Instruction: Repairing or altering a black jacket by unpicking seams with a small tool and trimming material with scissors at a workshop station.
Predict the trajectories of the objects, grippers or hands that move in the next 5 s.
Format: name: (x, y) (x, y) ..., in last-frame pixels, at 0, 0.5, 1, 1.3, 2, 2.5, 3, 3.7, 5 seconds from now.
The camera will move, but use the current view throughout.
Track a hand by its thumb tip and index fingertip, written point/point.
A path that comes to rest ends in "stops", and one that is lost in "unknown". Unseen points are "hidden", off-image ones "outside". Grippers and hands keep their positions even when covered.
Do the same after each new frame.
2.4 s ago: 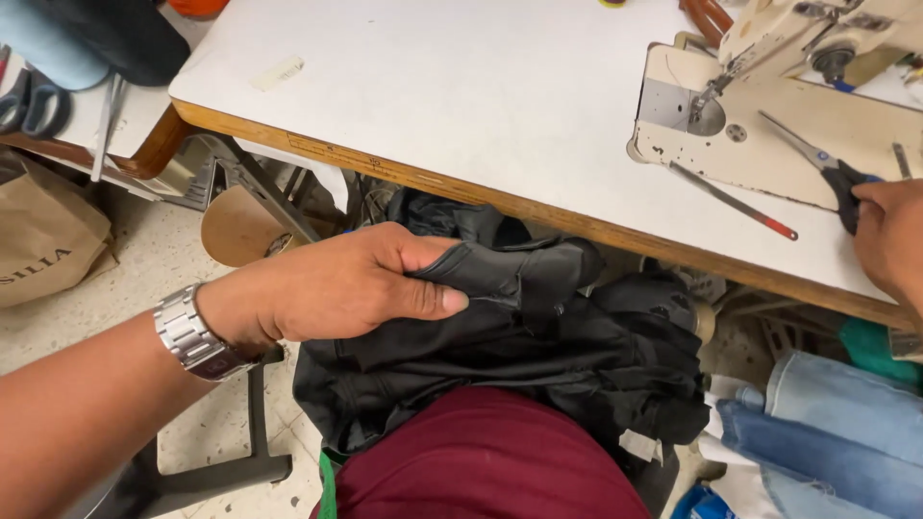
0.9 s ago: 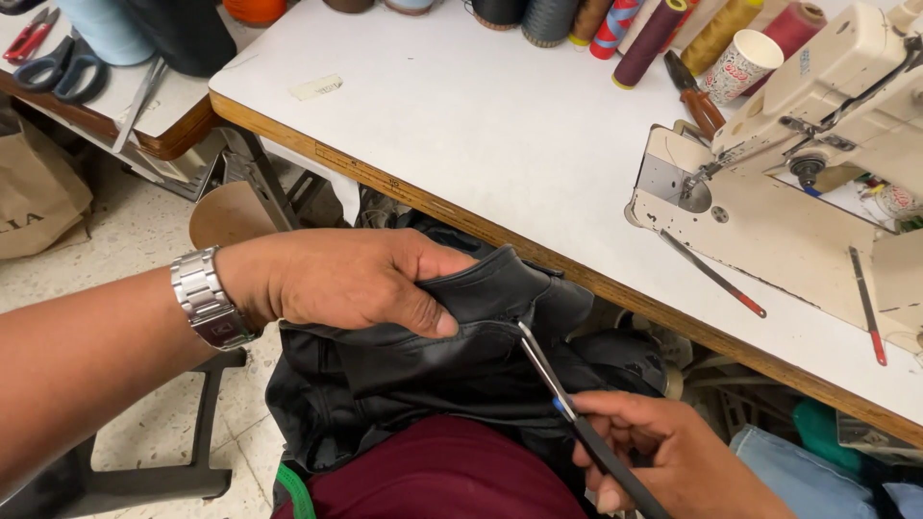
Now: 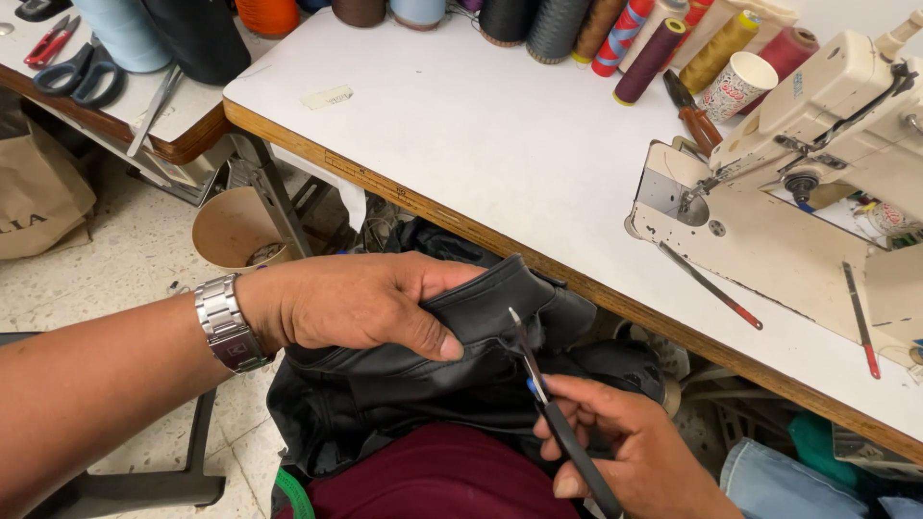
black jacket: (461, 353) (469, 354) (468, 356) (465, 356) (470, 355) (472, 331) (470, 342) (491, 312) (502, 337)
scissors with black and blue handles: (551, 411) (548, 398) (548, 402) (549, 403) (543, 408) (533, 445) (761, 366) (781, 282) (781, 282)
left hand: (461, 356)/(510, 333) (459, 374)/(506, 348) (453, 384)/(506, 357) (447, 385)/(497, 358) (448, 401)/(486, 383) (445, 434)/(423, 398) (460, 407)/(430, 410) (477, 369)/(479, 353) (492, 399)/(495, 383)
right hand: (552, 474)/(545, 370) (559, 460)/(542, 362) (557, 470)/(543, 369) (549, 468)/(543, 373) (549, 483)/(543, 376) (544, 511)/(544, 420) (759, 415)/(799, 359) (539, 359)/(519, 348) (507, 405)/(495, 388)

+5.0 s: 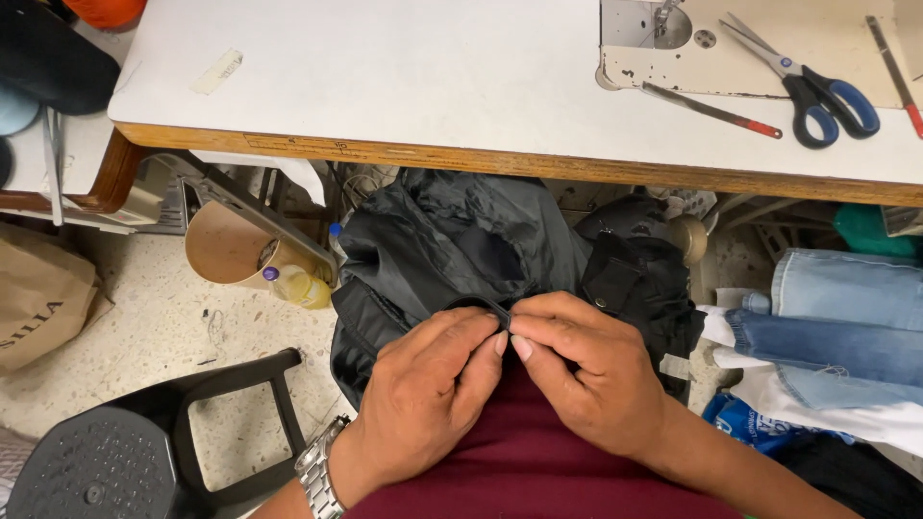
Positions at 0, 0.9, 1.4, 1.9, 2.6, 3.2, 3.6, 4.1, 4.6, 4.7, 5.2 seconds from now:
black jacket: (490, 274) (487, 268) (494, 255) (479, 215) (487, 203) (505, 238) (499, 231) (488, 227) (500, 226) (501, 225) (521, 228)
thin metal blade with red end: (712, 111) (712, 111) (712, 111) (712, 111) (712, 111) (698, 130) (576, 271) (544, 273) (542, 278) (541, 280) (549, 283)
left hand: (500, 342)/(499, 324) (509, 328)/(509, 316) (502, 310)/(503, 312) (497, 253)/(489, 259) (509, 244)/(514, 266) (502, 265)/(509, 287) (517, 271)/(528, 290) (517, 278)/(531, 290) (527, 284)/(544, 289) stops
right hand: (520, 338)/(503, 326) (525, 325)/(515, 306) (531, 295)/(512, 275) (519, 240)/(494, 227) (543, 215)/(549, 205) (639, 177)/(665, 131) (594, 280)/(593, 260) (563, 297)/(552, 267) (555, 292)/(555, 270) (557, 292)/(556, 273) (564, 296)/(565, 276)

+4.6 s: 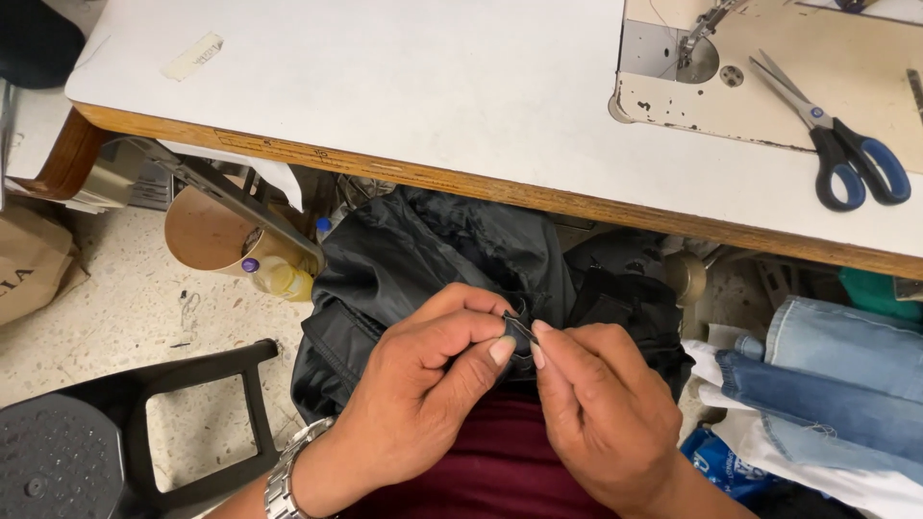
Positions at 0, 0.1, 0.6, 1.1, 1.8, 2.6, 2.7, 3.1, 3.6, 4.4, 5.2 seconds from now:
black jacket: (483, 274) (485, 272) (507, 278) (505, 281) (513, 278) (483, 296) (480, 298) (475, 302) (461, 311) stops
thin metal blade with red end: (526, 330) (524, 333) (534, 339) (533, 341) (545, 356) (578, 381) (580, 389) (574, 388) (567, 404) (563, 401) (578, 402)
left hand: (507, 346)/(525, 349) (506, 350)/(524, 350) (512, 352)/(526, 348) (514, 358)/(529, 352) (514, 374)/(527, 377) (493, 389)/(499, 381) (491, 392)/(499, 388) (492, 403)/(498, 395) (482, 416)/(500, 408) (468, 440)/(485, 443) (485, 416)/(495, 413)
right hand: (539, 348)/(540, 325) (540, 349)/(542, 330) (547, 356)/(551, 336) (551, 356)/(550, 338) (569, 379)/(563, 352) (540, 387)/(517, 366) (538, 395)/(519, 368) (534, 395)/(519, 391) (518, 404)/(506, 403) (511, 395)/(507, 406) (530, 379)/(519, 369)

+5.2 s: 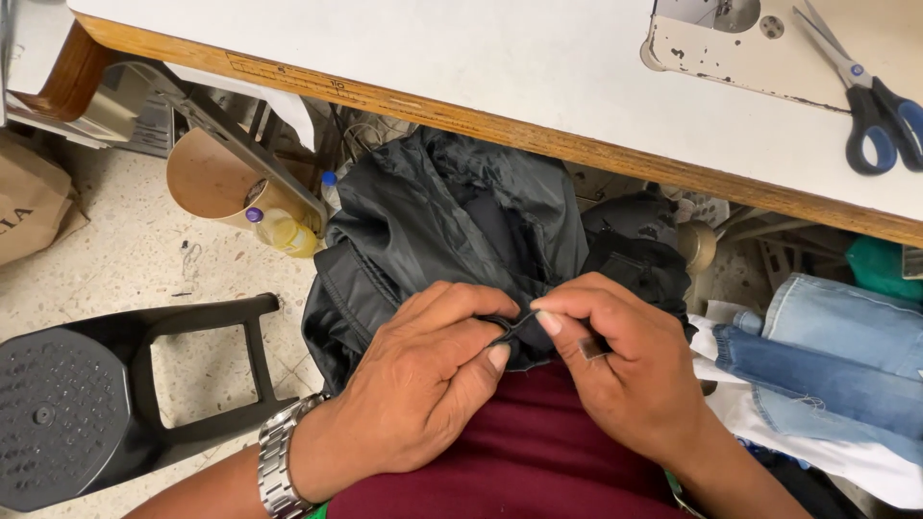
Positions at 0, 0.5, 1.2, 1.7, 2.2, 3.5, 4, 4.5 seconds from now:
black jacket: (483, 252) (478, 245) (486, 246) (482, 255) (472, 244) (487, 237) stops
thin metal blade with red end: (591, 346) (562, 328) (526, 317) (554, 309) (591, 308) (600, 308) (605, 312) (591, 318)
left hand: (501, 349)/(508, 352) (505, 314)/(489, 350) (511, 340)/(508, 341) (512, 356)/(514, 346) (501, 334)/(504, 338) (504, 321)/(531, 317) (517, 304)/(516, 301) (507, 295)/(530, 272)
right hand: (544, 321)/(532, 313) (569, 342)/(580, 313) (556, 336)/(551, 317) (585, 335)/(576, 316) (538, 320)/(518, 304) (540, 350)/(545, 250) (544, 307)/(544, 270) (528, 314)/(539, 274)

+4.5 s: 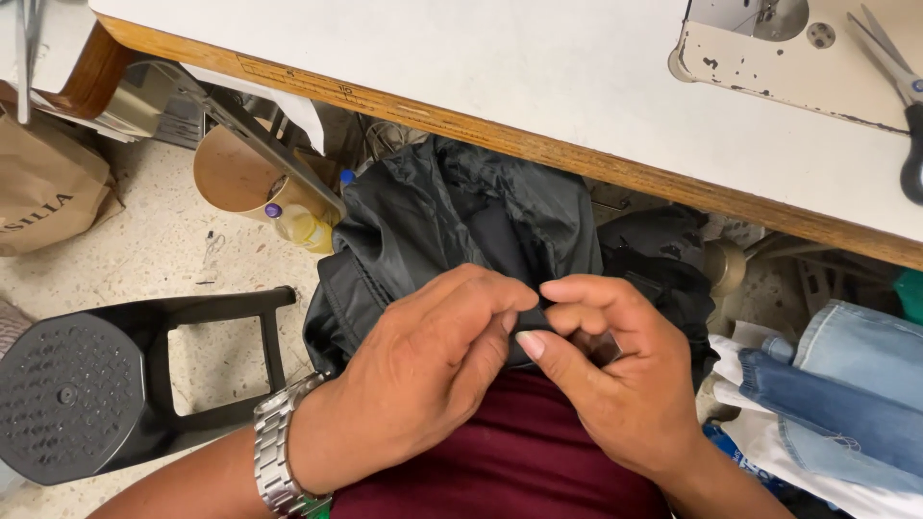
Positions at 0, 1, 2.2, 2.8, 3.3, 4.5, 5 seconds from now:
black jacket: (490, 252) (508, 276) (481, 293) (479, 280) (480, 284) (463, 309) (452, 296)
thin metal blade with red end: (598, 346) hidden (539, 464) (571, 364) (644, 328) (525, 422) (547, 385)
left hand: (505, 321)/(531, 299) (449, 233)/(433, 200) (435, 364)/(417, 367) (438, 340)/(407, 399) (378, 372)/(375, 398) (424, 446)/(416, 432) (430, 368)/(423, 395)
right hand: (531, 336)/(545, 296) (546, 335)/(575, 292) (521, 357)/(514, 366) (490, 373)/(487, 329) (559, 311)/(552, 305) (482, 397)/(457, 392) (469, 379)/(472, 329)

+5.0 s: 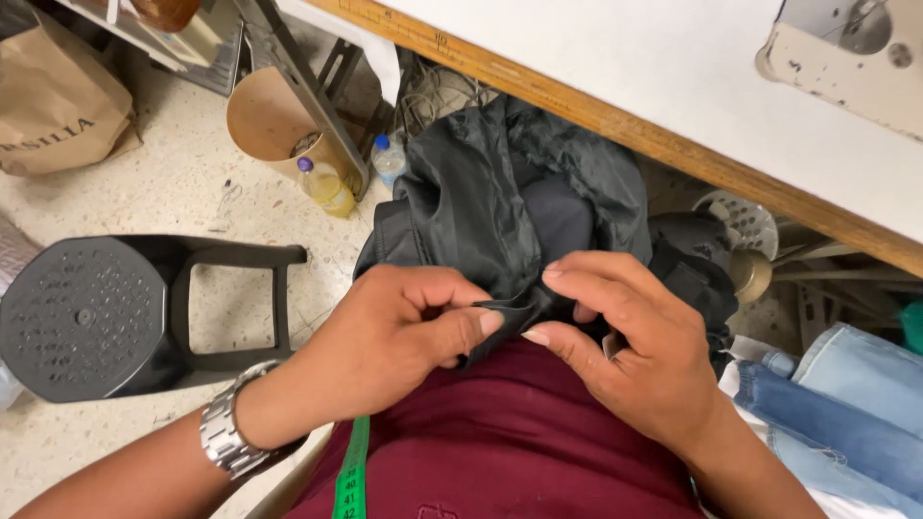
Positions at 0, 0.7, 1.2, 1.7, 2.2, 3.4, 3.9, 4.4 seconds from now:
black jacket: (526, 252) (554, 262) (536, 260) (533, 189) (534, 235) (547, 214) (560, 196) (559, 196)
thin metal blade with red end: (611, 345) (676, 210) (621, 303) (547, 312) (627, 254) hidden (568, 232) (572, 239)
left hand: (497, 317)/(486, 342) (579, 155)/(592, 129) (578, 140)/(585, 133) (517, 202)/(524, 269) (528, 203)/(509, 235) (532, 230)/(516, 243) (547, 241)/(535, 248) (545, 245)/(521, 252)
right hand: (532, 333)/(544, 285) (576, 210)/(595, 186) (550, 234)/(564, 239) (528, 223)/(530, 230) (551, 225)/(549, 184) (635, 249)/(611, 177) (587, 264)/(587, 213) (597, 266)/(593, 240)

